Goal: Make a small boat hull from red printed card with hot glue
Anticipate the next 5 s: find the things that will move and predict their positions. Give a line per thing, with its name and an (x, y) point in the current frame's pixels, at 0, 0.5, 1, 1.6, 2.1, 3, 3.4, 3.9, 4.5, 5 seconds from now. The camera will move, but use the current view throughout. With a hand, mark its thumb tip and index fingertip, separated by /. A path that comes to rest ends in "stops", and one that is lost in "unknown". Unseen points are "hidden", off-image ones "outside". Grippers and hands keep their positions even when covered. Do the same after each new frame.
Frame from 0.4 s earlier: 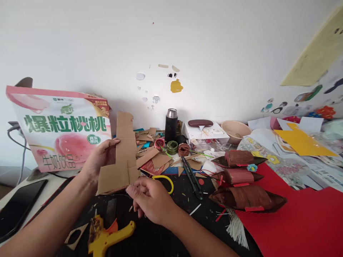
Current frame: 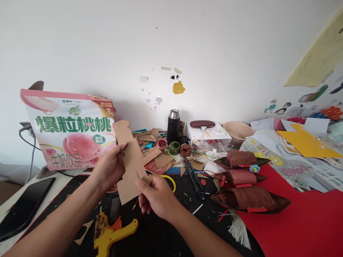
L-shaped brown cardboard piece: (130, 163) (129, 162) (128, 162) (126, 165) (123, 164) (112, 178) (133, 165) (134, 164) (132, 167) (130, 170)
yellow hot glue gun: (111, 235) (111, 235) (111, 235) (111, 235) (111, 235) (111, 235) (116, 233) (98, 234) (68, 226) (68, 227)
left hand: (129, 145)/(132, 143) (130, 148)/(125, 155) (130, 156)/(129, 159) (132, 159)/(128, 163) (129, 162)/(125, 158) (116, 181)/(121, 175) (124, 238)/(132, 224) (120, 234)/(132, 224) (90, 221)/(106, 209) (109, 237)/(118, 235)
right hand: (134, 179)/(140, 190) (136, 178)/(144, 188) (140, 173)/(145, 185) (137, 175)/(144, 190) (137, 176)/(142, 189) (121, 197)/(129, 206) (139, 175)/(142, 185) (139, 174)/(141, 184) (138, 176)/(141, 188) (136, 179)/(141, 191)

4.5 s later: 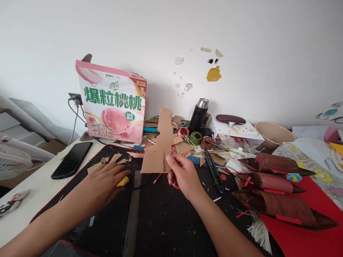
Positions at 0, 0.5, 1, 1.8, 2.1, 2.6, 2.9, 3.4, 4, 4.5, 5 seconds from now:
yellow hot glue gun: (111, 179) (103, 177) stops
clear plastic ruler: (134, 209) (134, 209) (141, 193) (162, 141) (167, 151) (172, 151) (172, 154) (177, 146) (171, 144) (175, 143) (174, 141)
left hand: (119, 182)/(132, 177) (132, 199)/(140, 200) unknown
right hand: (166, 155)/(165, 166) (164, 156)/(165, 169) (164, 156)/(164, 168) (166, 155)/(166, 166) (165, 157)/(168, 169) (173, 149)/(171, 162) (171, 150)/(173, 164) (184, 143)/(185, 159) (178, 146)/(180, 164) (181, 145)/(182, 164) (181, 145)/(182, 165)

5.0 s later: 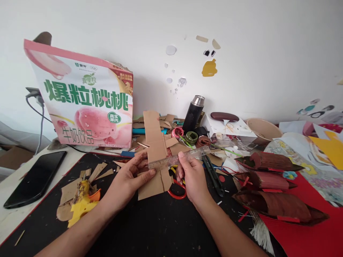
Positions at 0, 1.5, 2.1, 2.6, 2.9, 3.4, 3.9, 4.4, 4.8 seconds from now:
right hand: (180, 151)/(181, 173) (178, 152)/(177, 177) (179, 152)/(177, 176) (179, 152)/(176, 178) (180, 152)/(176, 177) (179, 152)/(175, 176) (179, 152)/(175, 175) (178, 153)/(174, 174) (178, 153)/(174, 177)

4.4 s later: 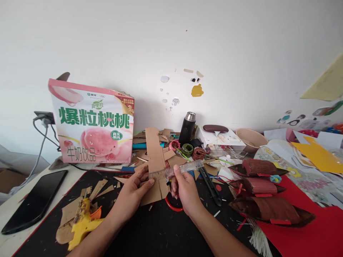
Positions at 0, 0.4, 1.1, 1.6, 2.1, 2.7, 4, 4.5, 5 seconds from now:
L-shaped brown cardboard piece: (156, 166) (155, 165) (156, 166) (156, 166) (150, 159) (143, 164) (168, 220) stops
clear plastic ruler: (176, 170) (175, 171) (171, 172) (172, 172) (177, 171) (189, 164) (190, 164) (187, 164) (184, 165)
red printed card boat hull: hidden hidden (126, 179) (126, 179) hidden hidden (143, 176) (138, 176) (137, 176)
left hand: (157, 176)/(156, 163) (156, 178)/(155, 163) (158, 180)/(157, 165) (157, 180)/(157, 166) (146, 169)/(143, 156) (138, 168)/(137, 151) (142, 180)/(147, 180) (141, 181)/(144, 183) (140, 182)/(146, 183)
right hand: (175, 164)/(172, 185) (175, 164)/(173, 188) (174, 165)/(173, 187) (174, 165)/(172, 188) (177, 164)/(175, 189) (190, 156)/(186, 176) (186, 159)/(179, 177) (184, 160)/(177, 178) (181, 160)/(176, 179)

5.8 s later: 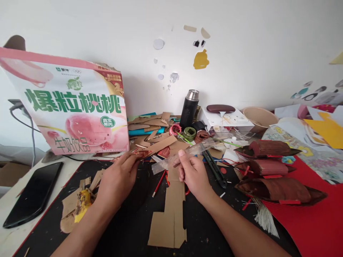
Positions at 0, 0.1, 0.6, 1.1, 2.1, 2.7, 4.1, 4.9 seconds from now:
clear plastic ruler: (183, 156) (175, 161) (164, 179) (160, 188) stops
red printed card boat hull: (135, 155) (133, 152) (138, 153) (153, 159) (155, 164) (156, 166) (155, 167) (148, 160)
left hand: (138, 160)/(142, 156) (135, 157)/(140, 152) (139, 161)/(146, 156) (147, 174)/(162, 171) (153, 162)/(153, 161) (155, 163)/(155, 163) (156, 167)/(155, 163) (150, 163)/(147, 159)
right hand: (180, 150)/(173, 169) (172, 155)/(169, 174) (163, 166)/(173, 184) (161, 165)/(160, 170) (160, 169)/(158, 173) (161, 168)/(160, 178) (161, 167)/(161, 179) (167, 158)/(162, 168)

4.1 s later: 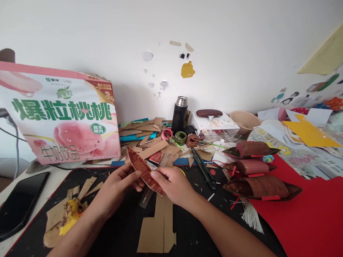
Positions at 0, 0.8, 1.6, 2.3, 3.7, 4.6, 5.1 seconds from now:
red printed card boat hull: (145, 171) (138, 165) (138, 164) (141, 163) (142, 167) (142, 167) (135, 163)
left hand: (145, 172)/(145, 167) (140, 167)/(137, 164) (136, 165)/(133, 160) (140, 168)/(140, 162) (145, 173)/(147, 159) (145, 173)/(149, 164) (142, 166)/(136, 155)
right hand: (151, 172)/(152, 184) (156, 162)/(152, 172) (160, 159)/(158, 167) (164, 155)/(163, 168) (165, 154)/(166, 172) (165, 154)/(165, 173) (157, 161)/(155, 170)

